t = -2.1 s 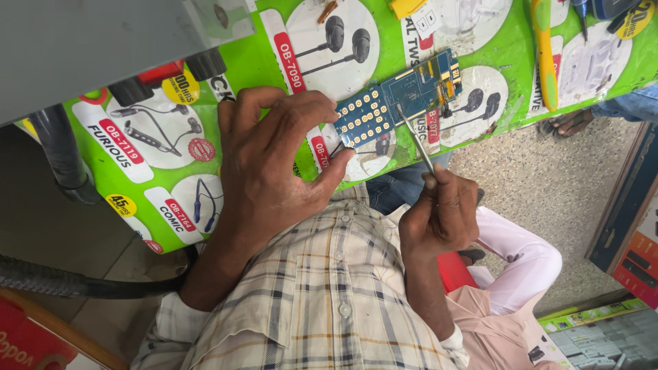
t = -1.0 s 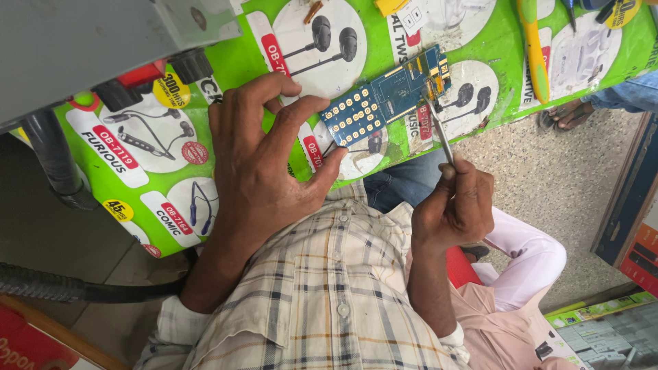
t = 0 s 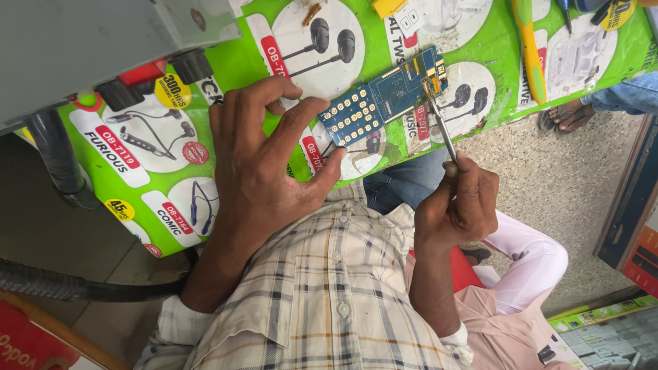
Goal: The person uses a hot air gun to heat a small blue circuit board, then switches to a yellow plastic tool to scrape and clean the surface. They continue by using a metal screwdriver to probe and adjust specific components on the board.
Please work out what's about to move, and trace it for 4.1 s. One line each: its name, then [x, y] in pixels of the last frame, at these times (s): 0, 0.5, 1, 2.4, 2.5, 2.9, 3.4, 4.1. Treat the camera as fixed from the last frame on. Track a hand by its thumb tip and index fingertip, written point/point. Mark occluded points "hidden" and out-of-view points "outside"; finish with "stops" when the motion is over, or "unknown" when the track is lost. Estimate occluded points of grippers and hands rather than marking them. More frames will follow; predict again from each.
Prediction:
blue circuit board: [381, 97] [380, 100] [376, 112] [375, 105] [376, 105] [375, 102] stops
metal tweezers: [448, 146] [516, 150] [503, 185] [433, 185] [435, 184] [433, 179] [407, 177] [396, 161]
right hand: [458, 165]/[464, 152] [506, 173]/[512, 162] [500, 193]/[518, 196] [427, 185]/[432, 192] [433, 182]/[436, 190] [429, 175]/[431, 186] [396, 172]/[403, 179] [384, 158]/[394, 167]

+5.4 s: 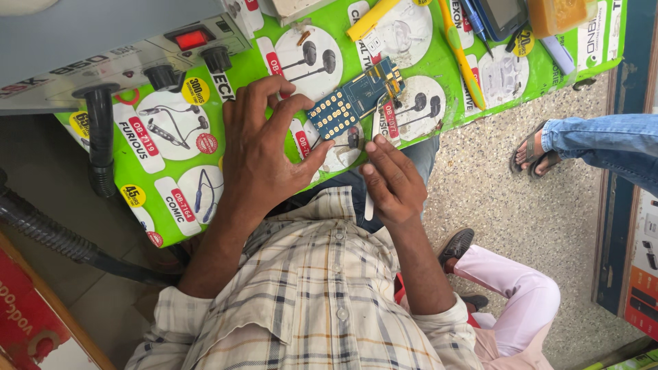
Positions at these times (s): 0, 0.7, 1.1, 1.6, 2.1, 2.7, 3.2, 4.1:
metal tweezers: [372, 157] [384, 158] [483, 164] [469, 163] [482, 164] [485, 171] [460, 163] [469, 118]
left hand: [325, 148]/[308, 107] [321, 146]/[305, 103] [324, 146]/[314, 90] [326, 142]/[315, 94] [325, 142]/[314, 95] [326, 143]/[315, 96] [324, 143]/[311, 94] [324, 145]/[315, 98]
right hand: [361, 164]/[370, 165] [374, 166]/[384, 163] [499, 178]/[495, 169] [479, 173]/[471, 163] [495, 175]/[478, 165] [491, 190]/[508, 192] [468, 169]/[494, 177] [471, 115]/[499, 118]

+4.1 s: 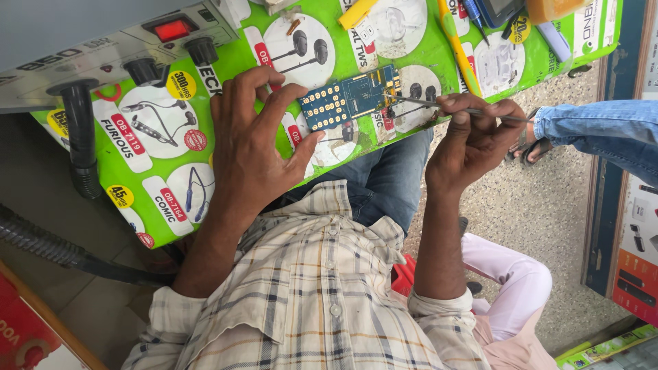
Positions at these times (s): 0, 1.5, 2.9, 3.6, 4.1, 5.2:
metal tweezers: [459, 109] [452, 142] [423, 150] [411, 158] [394, 160] [386, 170]
right hand: [460, 106]/[489, 109] [465, 146]/[476, 165] [433, 154]/[455, 176] [413, 166]/[437, 190] [392, 169]/[415, 192] [378, 187]/[401, 204]

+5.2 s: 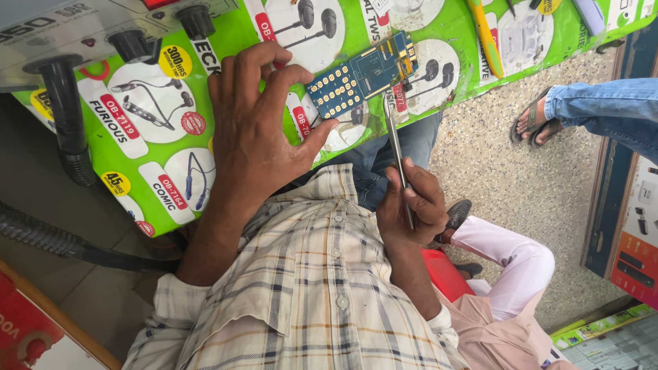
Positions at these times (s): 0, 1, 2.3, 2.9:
metal tweezers: [398, 157] [396, 152] [412, 149] [439, 133]
right hand: [388, 174]/[413, 195] [388, 167]/[408, 190] [411, 161]/[425, 186] [451, 144]/[460, 160]

